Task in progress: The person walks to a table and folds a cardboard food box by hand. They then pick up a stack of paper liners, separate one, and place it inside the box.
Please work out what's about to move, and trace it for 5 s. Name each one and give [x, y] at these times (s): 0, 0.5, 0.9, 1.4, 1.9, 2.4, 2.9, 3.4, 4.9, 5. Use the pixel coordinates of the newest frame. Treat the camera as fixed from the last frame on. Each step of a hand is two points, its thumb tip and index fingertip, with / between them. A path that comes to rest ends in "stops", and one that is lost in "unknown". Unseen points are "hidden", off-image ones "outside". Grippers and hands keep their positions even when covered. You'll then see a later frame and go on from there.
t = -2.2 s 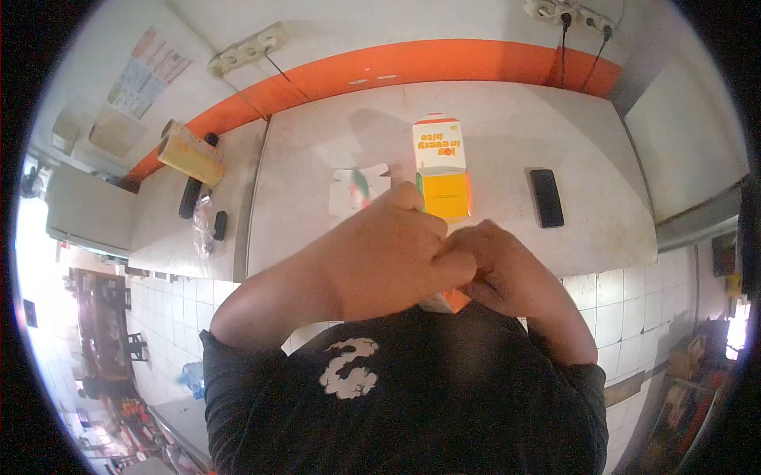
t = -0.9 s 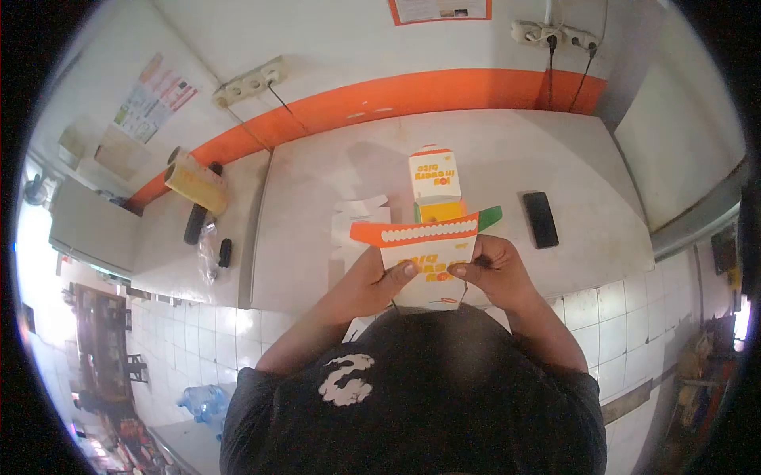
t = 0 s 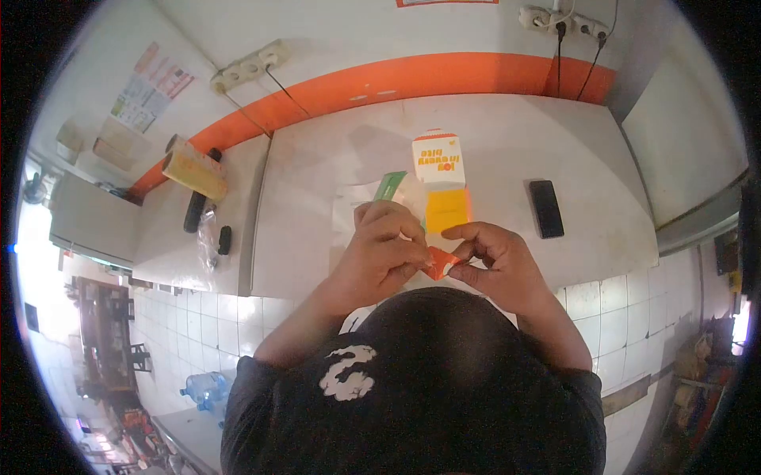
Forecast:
printed cardboard food box: [419, 243] [414, 231] [433, 251] [444, 264] [470, 239] [455, 245] [442, 243] [443, 239] [439, 186] [436, 178]
left hand: [420, 265]/[424, 260] [436, 280]/[434, 263] [416, 260]/[427, 227] [422, 254]/[433, 236] [439, 271]/[438, 252] [440, 301]/[436, 281] [431, 251]/[419, 235] [419, 260]/[419, 227] [434, 187]/[421, 173] [431, 188]/[416, 173]
right hand: [451, 269]/[445, 250] [457, 298]/[445, 285] [456, 258]/[458, 220] [472, 247]/[475, 227] [469, 262]/[475, 264] [451, 289]/[449, 268] [449, 268]/[447, 252] [457, 266]/[453, 243] [453, 194]/[457, 175] [448, 185]/[454, 161]

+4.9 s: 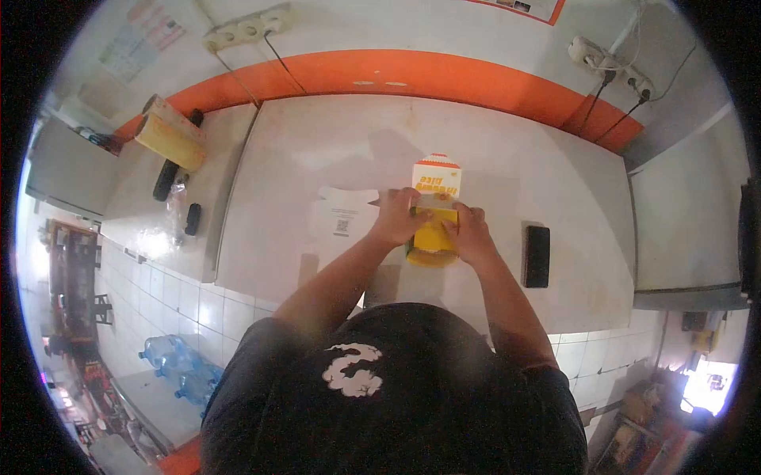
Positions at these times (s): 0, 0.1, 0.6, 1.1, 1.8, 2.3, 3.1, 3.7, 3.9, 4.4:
printed cardboard food box: [342, 228] [342, 228] [342, 228] [342, 228] [336, 249] [302, 247] [252, 276] [224, 290] [232, 288] [218, 308]
left hand: [427, 216]/[417, 196] [424, 215]/[410, 193] [413, 246]/[404, 210] [327, 310]/[335, 287] [314, 280]/[318, 267] [264, 244]/[271, 240] [222, 304]/[230, 264] [196, 302]/[216, 285] [194, 286]/[197, 273] [184, 321]/[172, 320]
right hand: [446, 227]/[456, 206] [444, 222]/[457, 196] [406, 254]/[423, 210] [323, 439]/[261, 408] [180, 464]/[142, 434] [244, 336]/[219, 282] [244, 298]/[256, 280] [197, 312]/[191, 311] [215, 313]/[204, 301] [210, 327]/[209, 309]

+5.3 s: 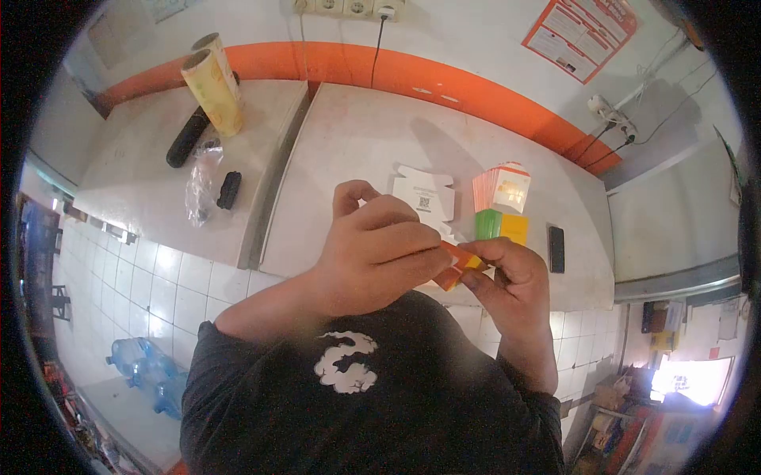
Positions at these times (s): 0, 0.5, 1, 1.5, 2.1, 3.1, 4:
printed cardboard food box: [452, 261] [452, 230] [458, 246] [442, 265] [442, 281] [448, 289] [487, 192]
left hand: [428, 272]/[442, 258] [423, 232]/[434, 198] [445, 268]/[455, 239] [431, 266]/[450, 248] [438, 287]/[452, 259] [446, 274]/[447, 272] [430, 245]/[439, 233]
right hand: [459, 277]/[459, 247] [489, 235]/[531, 183] [450, 279]/[455, 229] [472, 259]/[478, 254] [456, 276]/[465, 252] [473, 291]/[472, 275] [517, 242]/[576, 201]

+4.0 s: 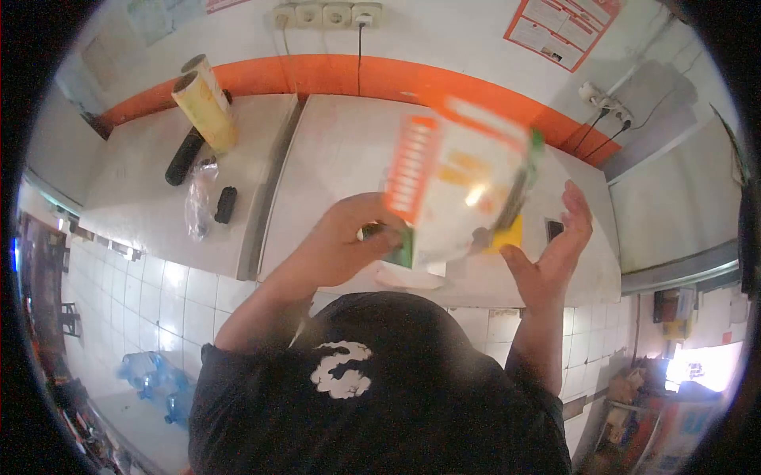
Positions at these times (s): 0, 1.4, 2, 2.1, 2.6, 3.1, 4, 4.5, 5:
printed cardboard food box: [458, 190] [551, 305] [549, 243] [532, 234] [551, 238] [558, 246] [553, 221] [561, 241] [555, 254]
left hand: [402, 248]/[411, 235] [555, 307]/[552, 289] [553, 248]/[538, 217] [541, 244]/[529, 220] [555, 244]/[552, 223] [539, 229]/[538, 225] [560, 264]/[560, 252] [545, 235]/[552, 219] [554, 240]/[555, 228]
right hand: [495, 240]/[556, 192] [553, 295]/[557, 287] [558, 275]/[556, 257] [549, 254]/[551, 231] [561, 249]/[546, 247] [579, 238]/[577, 228] [568, 271]/[564, 266] [573, 246]/[567, 213] [557, 241]/[564, 229]

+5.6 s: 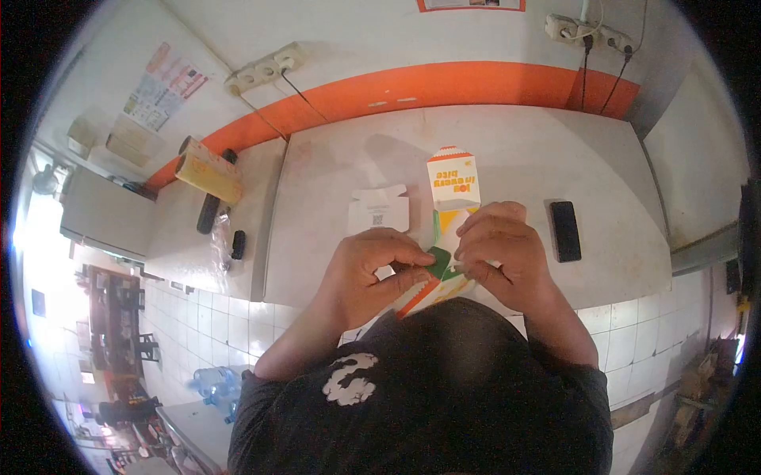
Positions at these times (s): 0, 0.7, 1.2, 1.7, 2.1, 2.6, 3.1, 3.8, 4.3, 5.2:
printed cardboard food box: [442, 271] [443, 237] [451, 255] [440, 257] [429, 232] [435, 258] [455, 205] [449, 199] [434, 208] [265, 237]
printed cardboard food box: [378, 216] [378, 216] [378, 216] [378, 216] [378, 216] [378, 216] [378, 216] [378, 216] [297, 270] [200, 276]
left hand: [420, 275]/[424, 258] [427, 278]/[414, 252] [425, 288]/[424, 263] [406, 266]/[404, 234] [395, 235]/[395, 223] [416, 253]/[417, 237] [446, 215]/[434, 196] [422, 266]/[414, 230] [364, 302]/[366, 286] [276, 294]/[254, 238]
right hand: [463, 264]/[470, 260] [448, 281]/[454, 282] [445, 280]/[438, 258] [461, 262]/[464, 250] [451, 246]/[450, 226] [456, 272]/[455, 236] [472, 206]/[480, 183] [433, 217]/[446, 196] [439, 228]/[445, 203] [292, 280]/[293, 263]

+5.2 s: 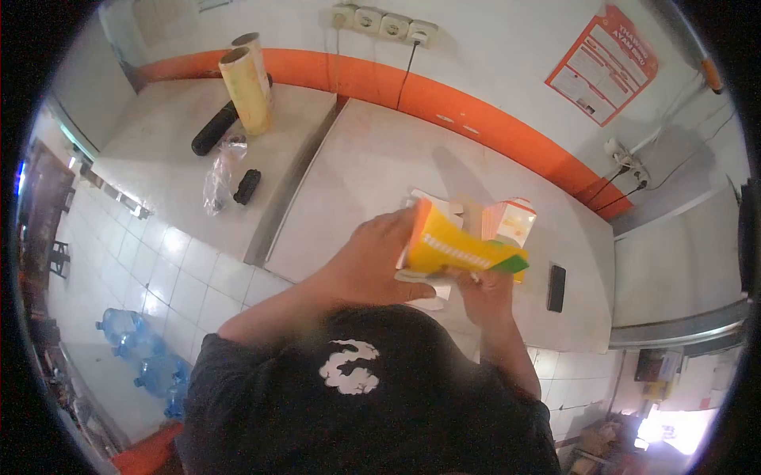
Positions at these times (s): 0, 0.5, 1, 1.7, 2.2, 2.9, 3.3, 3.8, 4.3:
printed cardboard food box: [458, 247] [375, 255] [386, 225] [366, 245] [369, 253] [407, 228] [387, 246] [362, 250] [362, 247]
left hand: [422, 282]/[425, 210] [399, 276]/[404, 255] [395, 230]/[398, 221] [394, 260]/[393, 251] [393, 265]/[399, 255] [380, 225]/[393, 189] [389, 273]/[405, 261] [388, 264]/[402, 247] [394, 262]/[400, 240]
right hand: [445, 272]/[449, 254] [408, 278]/[411, 270] [432, 259]/[431, 239] [421, 263]/[422, 249] [427, 270]/[425, 254] [442, 265]/[461, 223] [418, 287]/[432, 258] [426, 262]/[430, 255] [426, 267]/[427, 263]

